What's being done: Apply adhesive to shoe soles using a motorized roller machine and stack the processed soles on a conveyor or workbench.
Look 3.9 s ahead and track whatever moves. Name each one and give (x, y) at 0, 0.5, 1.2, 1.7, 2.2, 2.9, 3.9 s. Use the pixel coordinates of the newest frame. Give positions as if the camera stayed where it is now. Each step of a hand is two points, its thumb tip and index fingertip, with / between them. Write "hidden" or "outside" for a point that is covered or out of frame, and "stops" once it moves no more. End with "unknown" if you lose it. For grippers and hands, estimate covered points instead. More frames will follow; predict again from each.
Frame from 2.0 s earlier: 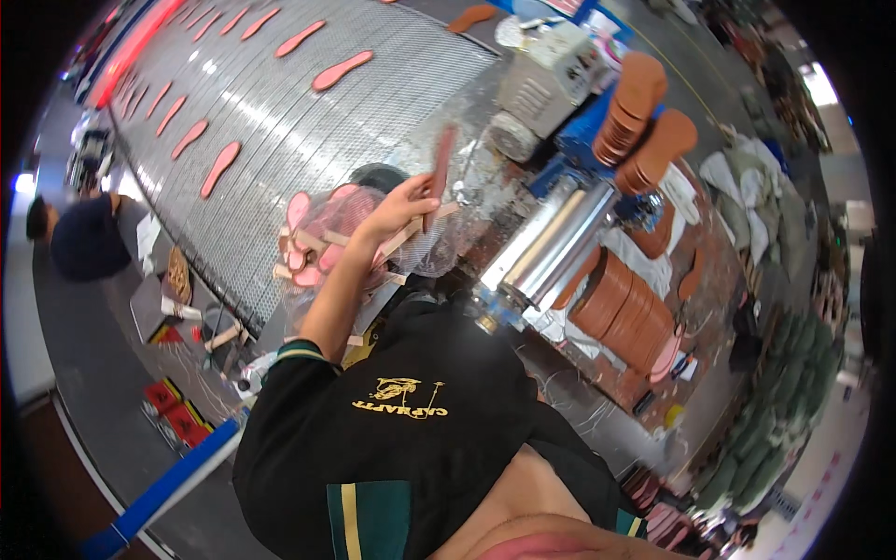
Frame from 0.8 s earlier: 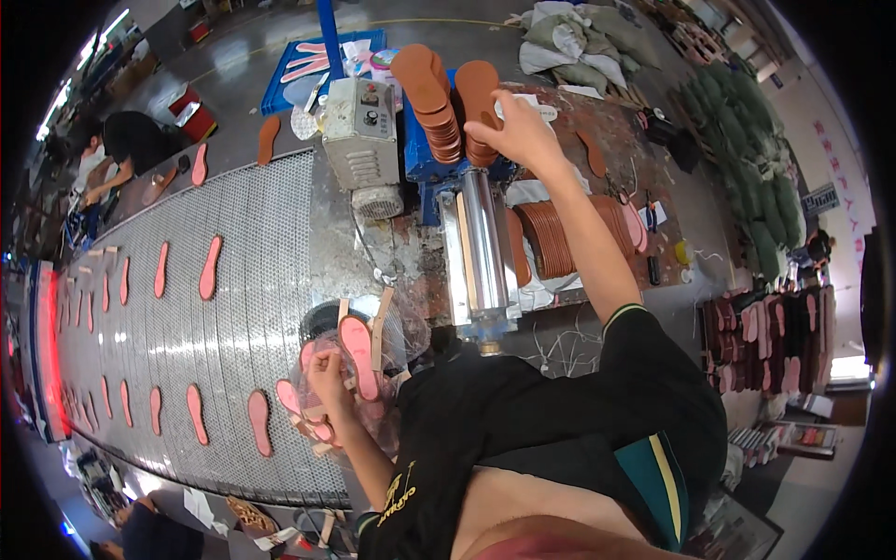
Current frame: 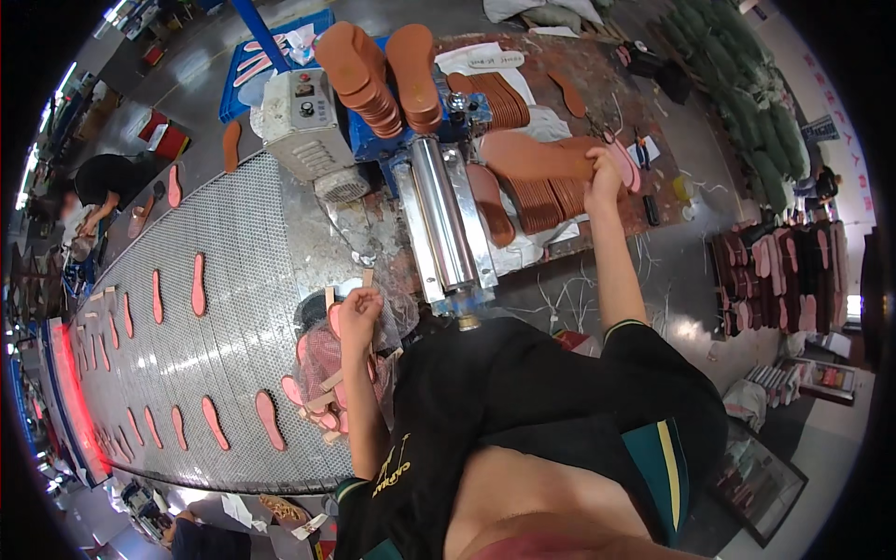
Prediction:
brown sole with pink underside: (539, 155) (445, 219) (348, 316) (307, 325) (233, 264) stops
left hand: (379, 301)/(376, 292) (404, 261)/(396, 209) (349, 337)/(354, 326) (289, 354)/(308, 333) (256, 331)/(268, 326) (393, 339)/(389, 345) (467, 344)/(463, 346)
right hand: (590, 161)/(583, 150) (528, 205)/(513, 212) (527, 290)/(526, 294) (527, 294)/(527, 297) (528, 324)/(528, 328) (598, 203)/(602, 198) (589, 187)/(604, 171)

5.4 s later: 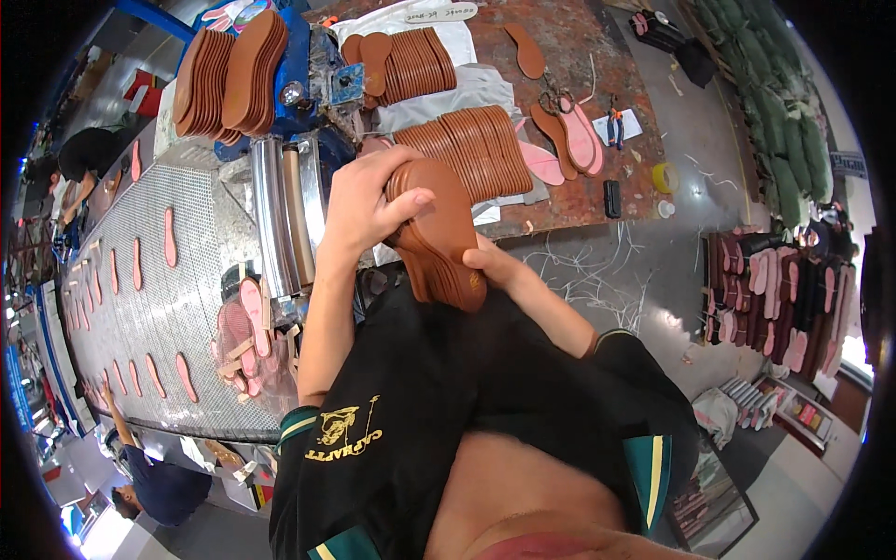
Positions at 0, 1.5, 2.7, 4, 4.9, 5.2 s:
stack of brown soles: (434, 231) (366, 72) (254, 81) stops
brown sole with pink underside: hidden hidden (443, 142) (232, 253) (195, 373) (185, 374)
left hand: (435, 198)/(419, 161) (356, 158)/(287, 86) (270, 314)/(278, 300) (254, 289)/(240, 259) (200, 385)/(200, 371) (220, 394)/(223, 387)
right hand: (462, 262)/(424, 226) (508, 198)/(540, 98) (462, 175)/(478, 146) outside (150, 539)/(132, 535) (126, 199)/(118, 178)

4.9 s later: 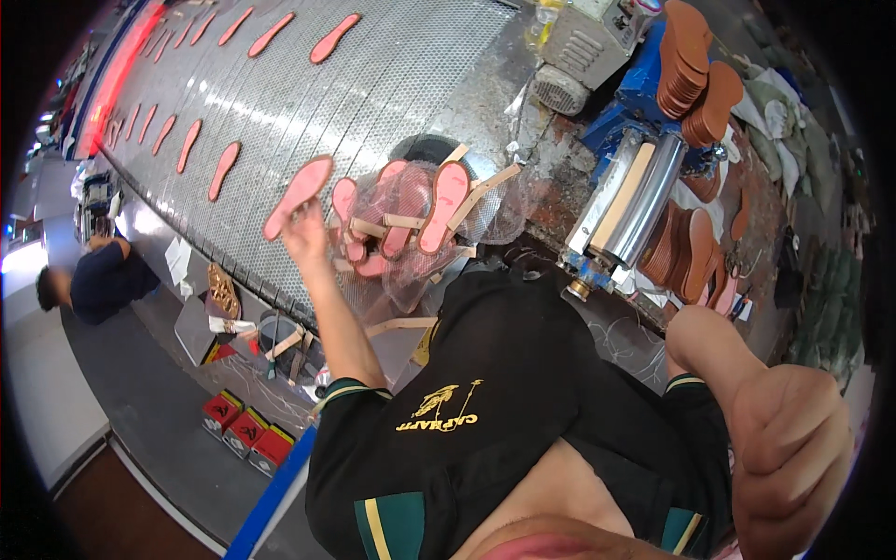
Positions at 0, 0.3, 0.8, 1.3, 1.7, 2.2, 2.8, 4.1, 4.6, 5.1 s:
brown sole with pink underside: (687, 35) (687, 35) (693, 36) (666, 240) (612, 205) (533, 153) (415, 164) (343, 50) stops
brown sole with pink underside: hidden hidden hidden (702, 247) (702, 247) (702, 247) (702, 247) (693, 248) (696, 244) (631, 200)
left hand: (287, 213)/(294, 198) (285, 237)/(290, 231) (411, 187)/(415, 181) (530, 191)/(536, 167) (588, 199)/(626, 164) (503, 179)/(518, 146) (395, 163)/(410, 168) (491, 190)/(493, 189) (548, 189)/(555, 171) (591, 201)/(619, 157)
right hand: (717, 559)/(756, 548) (748, 120)/(753, 99) (706, 60)/(724, 54) (713, 278)/(709, 271) (679, 264)/(671, 256) (577, 306)/(573, 308) (582, 312)/(577, 313) (675, 274)/(699, 280) (692, 280)/(713, 264) (664, 269)/(667, 264)

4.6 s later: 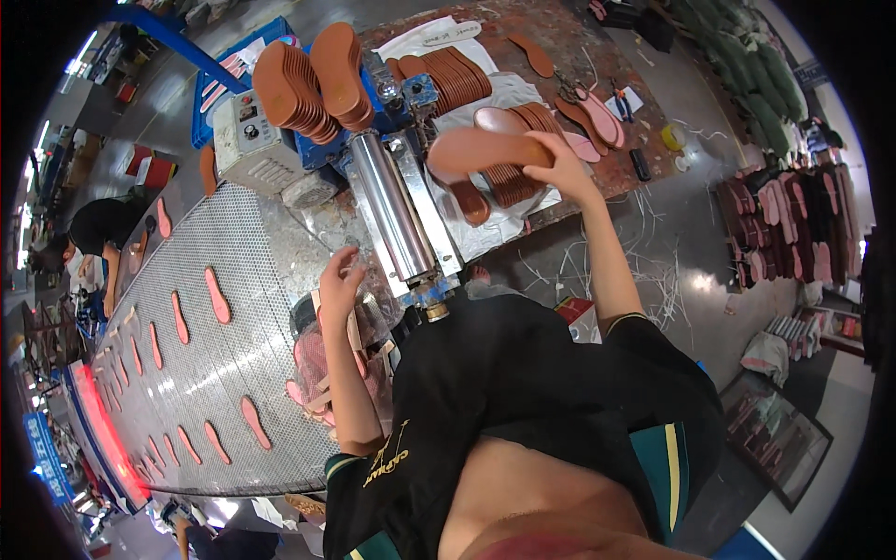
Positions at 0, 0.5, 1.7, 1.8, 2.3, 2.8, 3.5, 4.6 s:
brown sole with pink underside: (489, 151) (400, 206) (285, 440) (267, 434) stops
brown sole with pink underside: (279, 83) (279, 83) (279, 83) (279, 83) (279, 83) (277, 73) (454, 204) (333, 338)
left hand: (362, 268)/(355, 250) (378, 249)/(353, 203) (294, 447)/(290, 432) (300, 444)/(299, 431) (340, 351)/(332, 345) (365, 339)/(366, 334) (375, 260)/(362, 216) (316, 355)/(339, 338)
right hand: (526, 172)/(526, 137) (501, 194)/(500, 187) (505, 255)/(506, 257) (504, 253)/(506, 255) (382, 97)/(377, 81) (297, 89)/(300, 61) (501, 174)/(493, 170) (523, 269)/(522, 273)

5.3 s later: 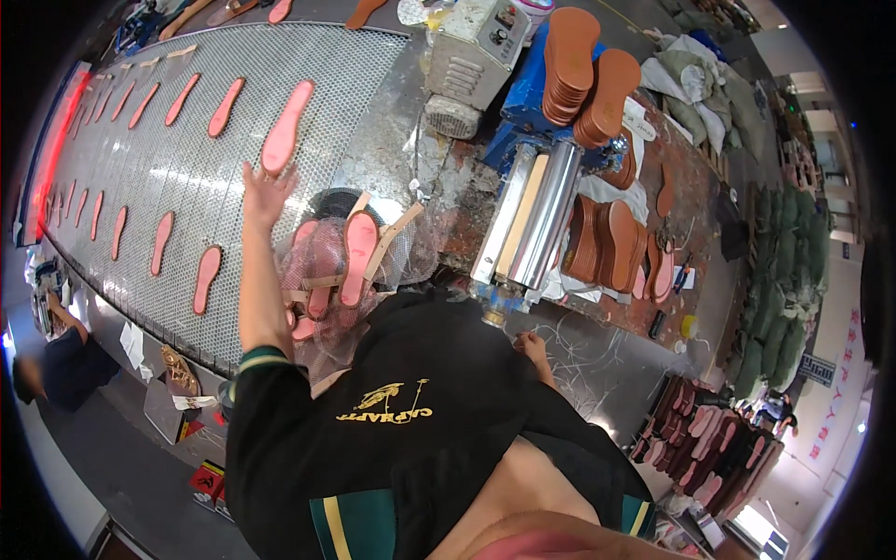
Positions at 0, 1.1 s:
brown sole with pink underside: (287, 127) (309, 114)
left hand: (255, 164)/(275, 159) (452, 262)/(456, 245)
right hand: (521, 333)/(517, 334) (468, 275)/(478, 262)

